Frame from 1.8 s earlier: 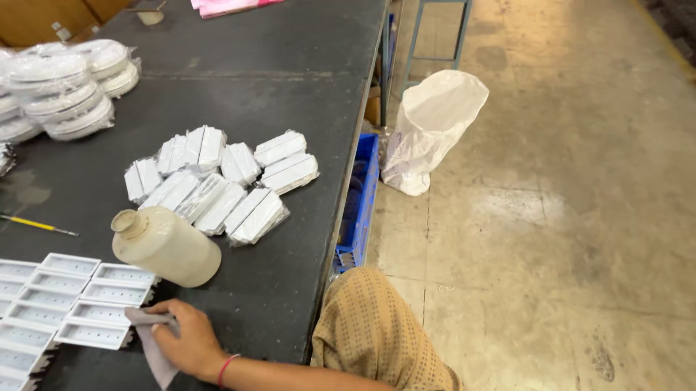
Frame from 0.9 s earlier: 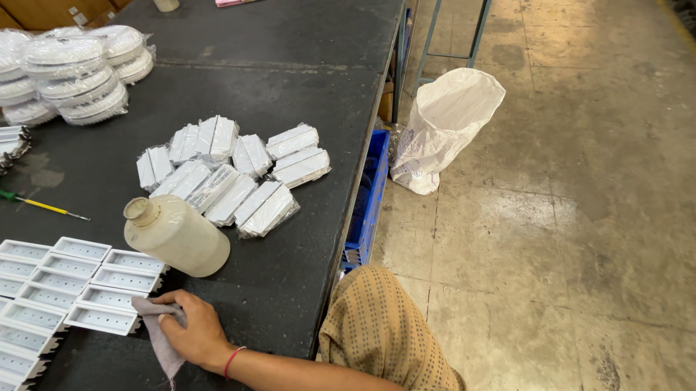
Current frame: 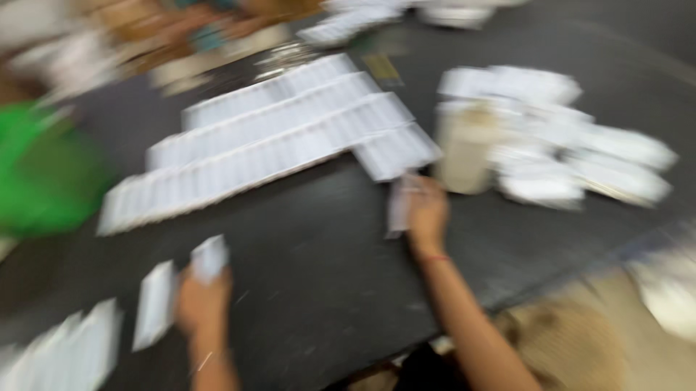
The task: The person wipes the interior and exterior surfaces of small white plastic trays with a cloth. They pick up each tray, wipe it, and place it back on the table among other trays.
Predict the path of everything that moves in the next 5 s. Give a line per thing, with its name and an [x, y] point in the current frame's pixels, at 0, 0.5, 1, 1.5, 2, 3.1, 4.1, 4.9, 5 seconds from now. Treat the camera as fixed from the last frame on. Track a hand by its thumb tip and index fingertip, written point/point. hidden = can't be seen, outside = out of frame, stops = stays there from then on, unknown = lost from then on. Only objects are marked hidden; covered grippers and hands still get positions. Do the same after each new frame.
grey cloth: [399, 206] [406, 197] [399, 200] [371, 239] [352, 246] [463, 103] [551, 208] [475, 109] [480, 108]
translucent plastic bottle: [468, 147] [468, 147] [468, 147] [468, 147] [468, 147] [449, 154] [538, 149] [451, 152] [454, 152]
small white plastic tray: [209, 258] [290, 219] [301, 212] [299, 225] [323, 240] [312, 237] [295, 229] stops
left hand: [218, 263]/[191, 267] [286, 209]/[298, 208] [281, 207]/[297, 193] [294, 206]/[305, 200] [330, 224]/[340, 215] [286, 217]/[310, 212] [271, 223]/[289, 207] stops
right hand: [416, 188]/[415, 179] [413, 187]/[415, 176] [402, 188]/[408, 181] [387, 220]/[382, 221] [357, 226]/[349, 223] [453, 113]/[469, 108] [567, 170]/[563, 162] [469, 111]/[481, 104] [475, 111]/[483, 102]

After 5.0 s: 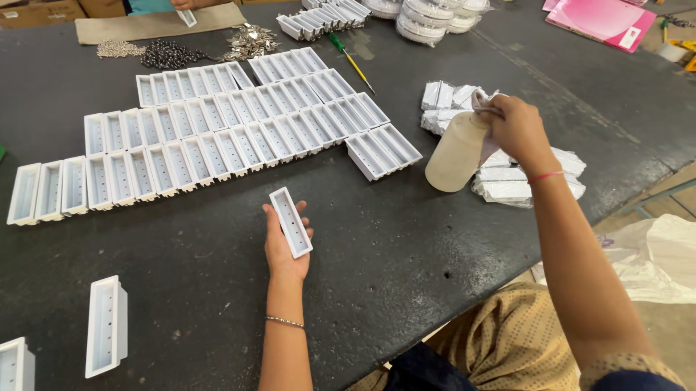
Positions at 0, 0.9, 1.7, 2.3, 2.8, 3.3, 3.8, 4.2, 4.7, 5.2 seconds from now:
grey cloth: [486, 114] [326, 201] [293, 231] [286, 179] [301, 190] [283, 221] [312, 244] [309, 259] [312, 259] [290, 203]
small white plastic tray: [290, 222] [295, 212] [303, 214] [301, 214] [304, 215] [295, 213] [290, 213] [281, 215] [282, 216] [292, 219]
left hand: [265, 209]/[287, 198] [274, 193]/[285, 186] [288, 191]/[297, 186] [282, 189]/[290, 183] [282, 190]/[292, 182] [273, 192]/[284, 186] [266, 194]/[276, 185] [254, 199]/[269, 193] [252, 201]/[268, 197] [266, 199]/[281, 191]
right hand: [483, 116]/[488, 108] [324, 187]/[323, 174] [311, 241]/[297, 231] [300, 187]/[287, 177] [308, 188]/[298, 179] [304, 226]/[290, 222] [334, 248]/[313, 245] [307, 249]/[300, 236] [314, 247]/[305, 237] [293, 192]/[285, 185]

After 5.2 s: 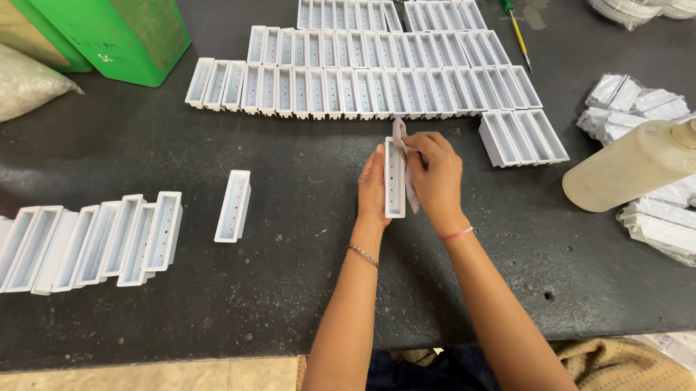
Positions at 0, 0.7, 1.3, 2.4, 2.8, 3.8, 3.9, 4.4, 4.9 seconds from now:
grey cloth: [406, 161] [427, 166] [407, 226] [476, 198] [477, 198] [531, 191] [532, 191] [536, 191] [527, 196]
small white plastic tray: [395, 177] [405, 179] [400, 176] [389, 174] [390, 171] [395, 181] [399, 181] [464, 146] [477, 143]
left hand: [379, 150]/[394, 146] [391, 149]/[407, 144] [390, 149]/[402, 146] [381, 144]/[394, 138] [379, 153]/[392, 145] [416, 196]/[377, 168] [434, 215]/[403, 174] [496, 180]/[478, 145] [489, 183]/[482, 139]
right hand: [413, 151]/[408, 141] [431, 152]/[432, 139] [411, 218]/[401, 210] [479, 185]/[481, 175] [481, 184]/[482, 175] [548, 179]/[553, 174] [550, 179]/[554, 173] [554, 180]/[557, 174] [548, 180]/[557, 176]

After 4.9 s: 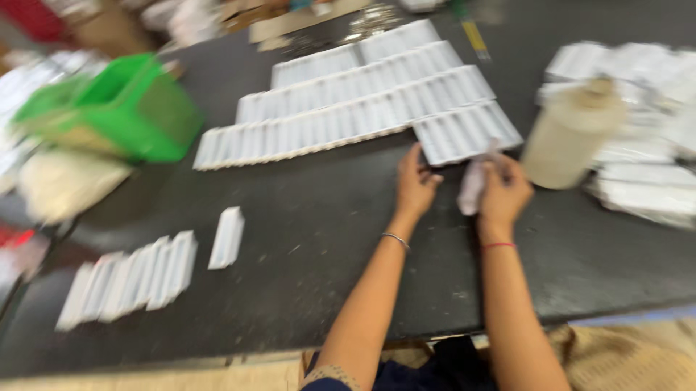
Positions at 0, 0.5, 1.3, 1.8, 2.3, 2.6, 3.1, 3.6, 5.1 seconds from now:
grey cloth: [474, 182] [482, 169] [421, 194] [391, 195] [372, 244] [370, 202] [373, 195] [362, 181] [368, 256]
small white plastic tray: [226, 238] [226, 238] [339, 184] [378, 204] [375, 199] [369, 202] [369, 201] [375, 205] [373, 198]
left hand: [440, 178]/[420, 140] [251, 224]/[214, 213] [318, 165]/[338, 169] [372, 174]/[385, 178] [365, 172]/[379, 173] [358, 173]/[374, 173] [357, 172]/[369, 171] [372, 174]/[381, 171] [359, 173]/[369, 170]
right hand: [489, 163]/[498, 157] [491, 156]/[491, 153] [423, 179]/[427, 170] [396, 184]/[393, 172] [375, 234]/[365, 223] [374, 189]/[362, 178] [378, 182]/[374, 172] [368, 168]/[361, 159] [370, 238]/[363, 227]

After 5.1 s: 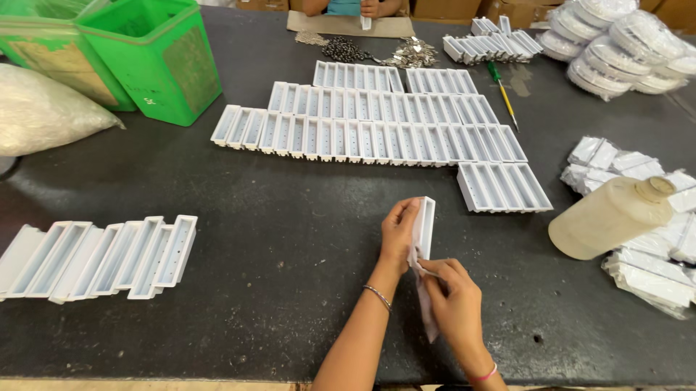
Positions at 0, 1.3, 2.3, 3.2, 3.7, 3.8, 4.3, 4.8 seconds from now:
grey cloth: [424, 295] [429, 211] [426, 290] [469, 243] [495, 240] stops
small white plastic tray: [422, 231] [422, 236] [409, 225] [400, 218] [391, 218] [391, 218] [391, 225] [388, 227]
left hand: [415, 203]/[422, 202] [415, 204]/[425, 201] [392, 197]/[402, 197] [375, 197]/[394, 192] [373, 192]/[399, 195] [373, 192]/[399, 194] [386, 198]/[394, 197] [390, 202]/[377, 189]
right hand: [429, 277]/[423, 262] [436, 208]/[431, 200] [430, 273]/[426, 260] [477, 231]/[476, 220] [505, 224]/[510, 219] [508, 225]/[512, 220] stops

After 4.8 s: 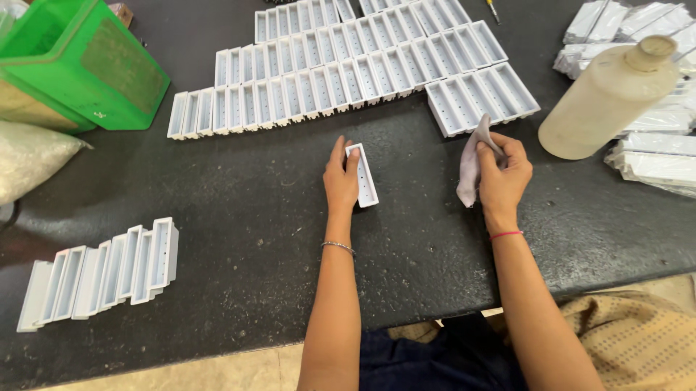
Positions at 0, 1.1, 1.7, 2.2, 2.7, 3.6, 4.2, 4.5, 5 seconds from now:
grey cloth: [473, 161] [486, 157] [491, 161] [495, 153] [471, 162] [415, 181] [371, 225] [377, 172] [380, 216]
small white plastic tray: [362, 175] [427, 113] stops
small white plastic tray: [162, 253] [162, 253] [162, 253] [173, 238] [319, 179] [376, 179] [369, 175] [371, 181] [373, 184]
left hand: [356, 150]/[342, 139] [455, 130]/[418, 102] [415, 168]/[388, 139] [189, 249]/[167, 246] [311, 197]/[298, 186] [363, 149]/[380, 153] [356, 145]/[373, 151] [360, 151]/[377, 154] [361, 152]/[376, 156]
right hand: [482, 144]/[488, 135] [500, 141]/[506, 133] [508, 139]/[512, 126] [485, 155]/[483, 146] unknown

